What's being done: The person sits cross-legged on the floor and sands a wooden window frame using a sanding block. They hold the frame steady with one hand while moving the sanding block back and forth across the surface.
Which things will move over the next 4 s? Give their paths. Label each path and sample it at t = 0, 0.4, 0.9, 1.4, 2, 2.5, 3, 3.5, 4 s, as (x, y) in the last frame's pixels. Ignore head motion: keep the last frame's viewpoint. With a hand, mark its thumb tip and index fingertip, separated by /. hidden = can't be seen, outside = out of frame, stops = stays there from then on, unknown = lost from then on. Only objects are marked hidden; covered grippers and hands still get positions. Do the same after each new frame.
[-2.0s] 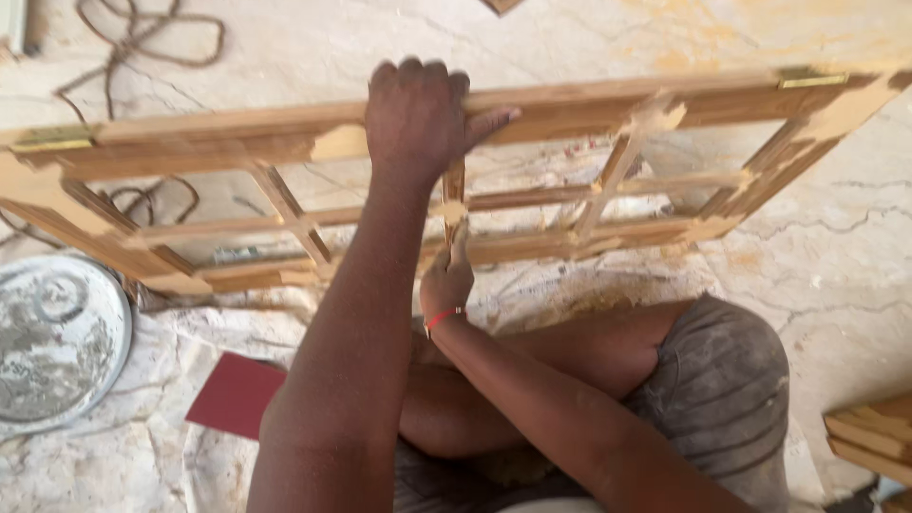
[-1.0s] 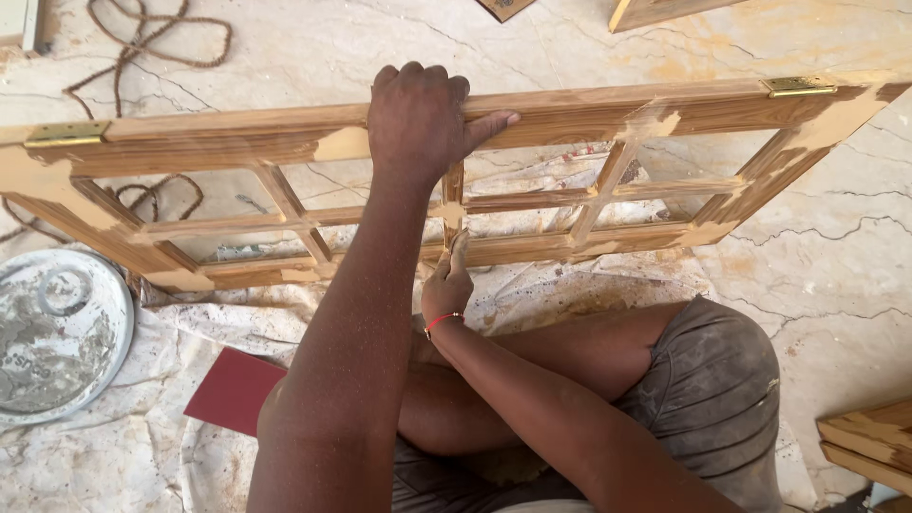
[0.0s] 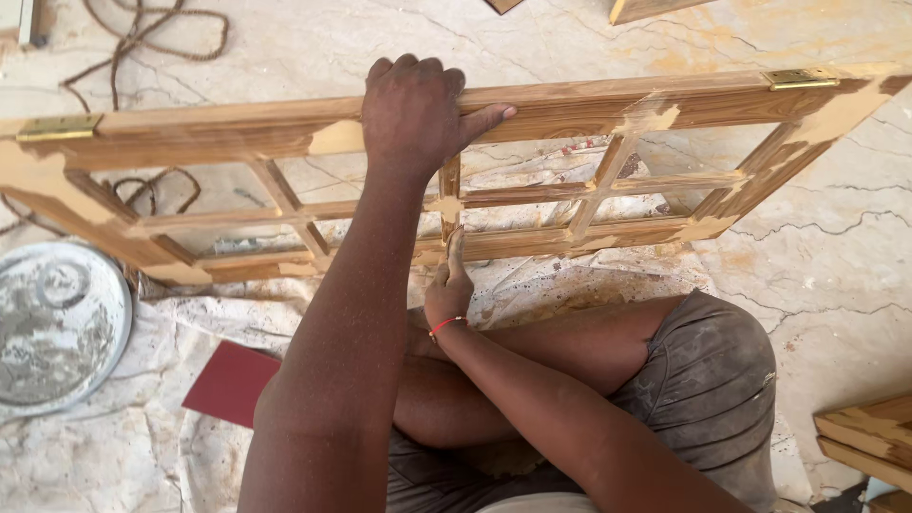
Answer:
small folded sandpaper pad: (452, 242) (487, 261) (483, 248) (479, 239) (479, 237) (469, 223) (466, 224) (482, 227) (459, 228)
left hand: (513, 116)/(447, 103) (512, 111)/(444, 100) (514, 103)/(450, 89) (512, 99)/(444, 80) (514, 106)/(447, 93) (515, 106)/(449, 89) (517, 108)/(449, 87) (512, 101)/(442, 78) (516, 105)/(442, 95)
right hand: (448, 262)/(462, 226) (499, 272)/(490, 268) (481, 255)/(492, 247) (471, 243)/(492, 235) (471, 241)/(493, 235) (471, 210)/(468, 222) (466, 216)/(465, 220) (486, 213)/(493, 227) (469, 211)/(469, 228)

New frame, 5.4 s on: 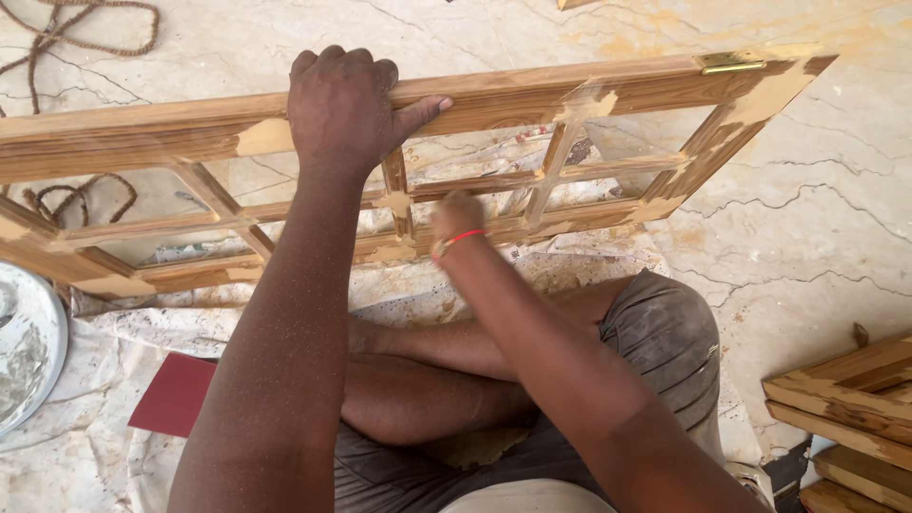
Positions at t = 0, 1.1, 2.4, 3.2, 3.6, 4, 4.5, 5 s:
small folded sandpaper pad: (452, 201) (523, 167) (535, 173) (462, 179) (446, 194) (431, 173) (443, 163) (440, 191)
right hand: (443, 199)/(440, 197) (541, 202)/(531, 164) (551, 201)/(540, 154) (487, 202)/(471, 167) (456, 197)/(433, 169) (448, 189)/(432, 171) (468, 185)/(441, 157) (458, 198)/(430, 176)

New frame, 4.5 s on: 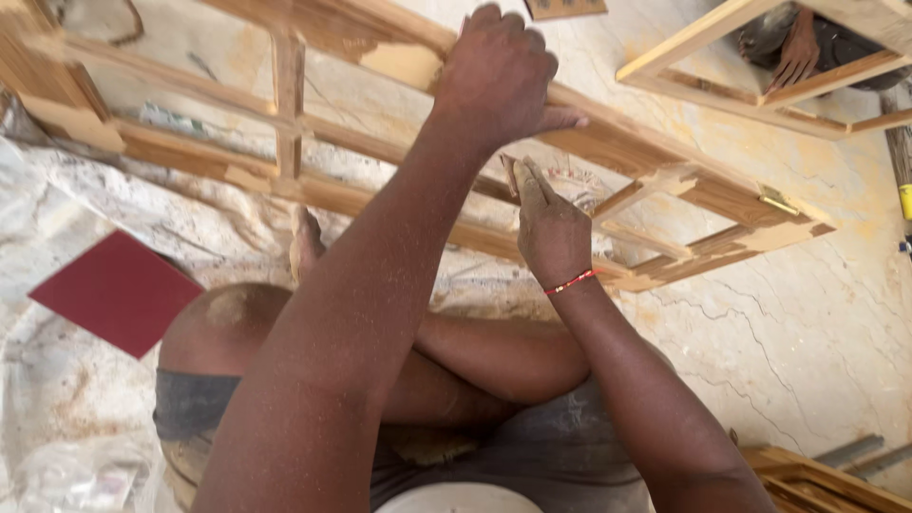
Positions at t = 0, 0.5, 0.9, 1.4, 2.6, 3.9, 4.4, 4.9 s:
wooden window frame with grid bars and brass hinges: (467, 180) (463, 189) (461, 179) (461, 178) (463, 180) hidden hidden (516, 195)
small folded sandpaper pad: (516, 174) (487, 194) (470, 224) (527, 198) (540, 213) (479, 199) (495, 162) (534, 172)
right hand: (528, 203)/(517, 167) (500, 209)/(486, 177) (513, 240)/(477, 205) (533, 232)/(525, 184) (525, 255)/(539, 206) (496, 225)/(492, 186) (480, 187)/(507, 158) (523, 198)/(533, 171)

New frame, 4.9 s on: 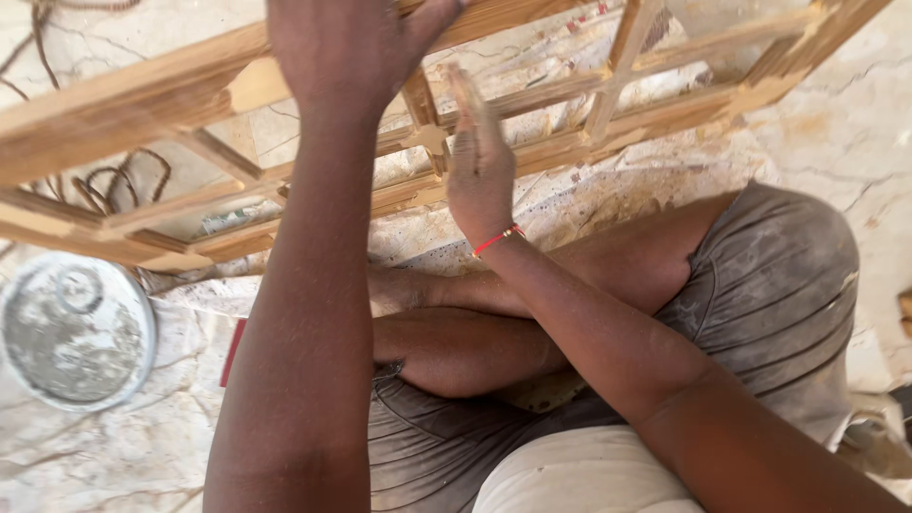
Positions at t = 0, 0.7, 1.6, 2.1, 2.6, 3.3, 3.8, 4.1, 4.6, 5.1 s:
wooden window frame with grid bars and brass hinges: (430, 137) (439, 128) (428, 119) (412, 126) (375, 115) (406, 135) (400, 128) (390, 120) stops
small folded sandpaper pad: (460, 88) (419, 86) (419, 73) (443, 94) (409, 85) (410, 97) (421, 91) (416, 76) (431, 85) (430, 84)
left hand: (462, 2)/outside (477, 11)/(381, 20) (474, 6)/(381, 14) outside outside outside outside outside outside outside
right hand: (463, 125)/(462, 86) (434, 122)/(435, 74) (425, 100)/(422, 66) (448, 111)/(443, 86) (413, 100)/(402, 94) (360, 131)/(381, 108) (386, 111)/(403, 94) (408, 116)/(410, 80) (431, 71)/(455, 78) (422, 61)/(434, 76)

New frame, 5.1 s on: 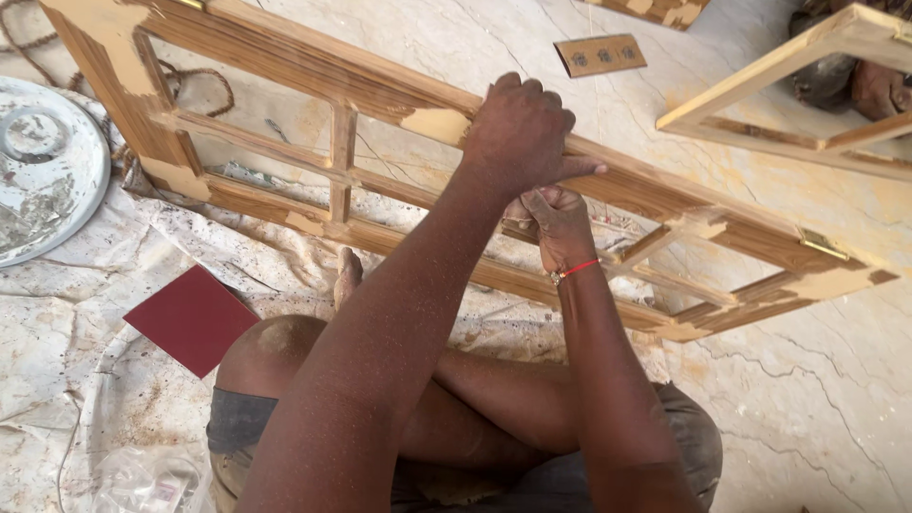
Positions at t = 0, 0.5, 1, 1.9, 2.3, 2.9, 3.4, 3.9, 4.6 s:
wooden window frame with grid bars and brass hinges: (496, 224) (491, 226) (490, 222) (488, 225) (489, 227) (487, 230) (486, 234) (478, 229) (477, 228)
small folded sandpaper pad: (519, 209) (516, 210) (514, 213) (519, 216) (516, 222) (510, 220) (530, 208) (511, 217) (656, 228)
right hand: (525, 193)/(524, 206) (532, 188)/(529, 203) (506, 208)/(521, 212) (508, 216)/(513, 210) (500, 222)/(513, 222) (500, 229)/(517, 223) (518, 203)/(527, 213) (496, 218)/(512, 224) (641, 221)/(669, 227)

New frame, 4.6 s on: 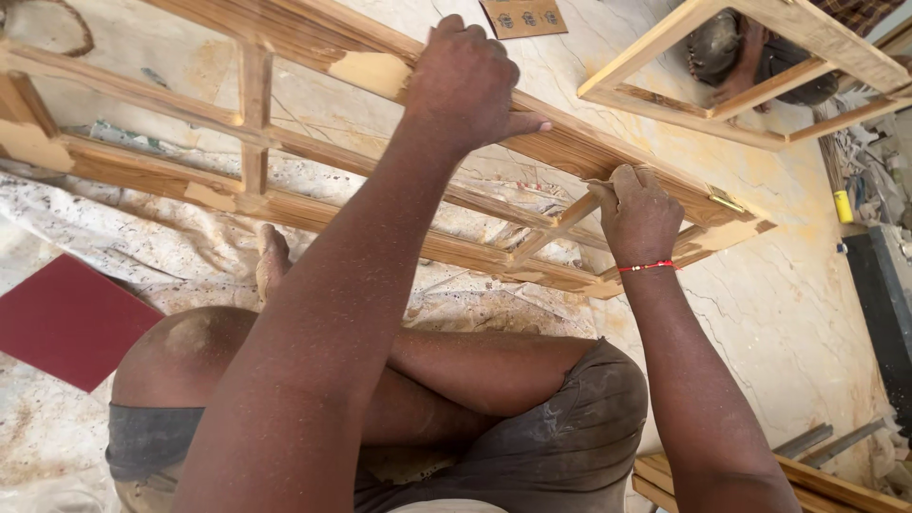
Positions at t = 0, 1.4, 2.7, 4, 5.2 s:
small folded sandpaper pad: (601, 188) (534, 147) (598, 198) (573, 217) (564, 205)
left hand: (549, 135)/(480, 89) (562, 73)/(477, 105) (553, 84)/(477, 106) stops
right hand: (588, 182)/(613, 187) (521, 148)/(543, 151) (591, 199)/(585, 208) (565, 216)/(572, 235) (577, 229)/(565, 198)

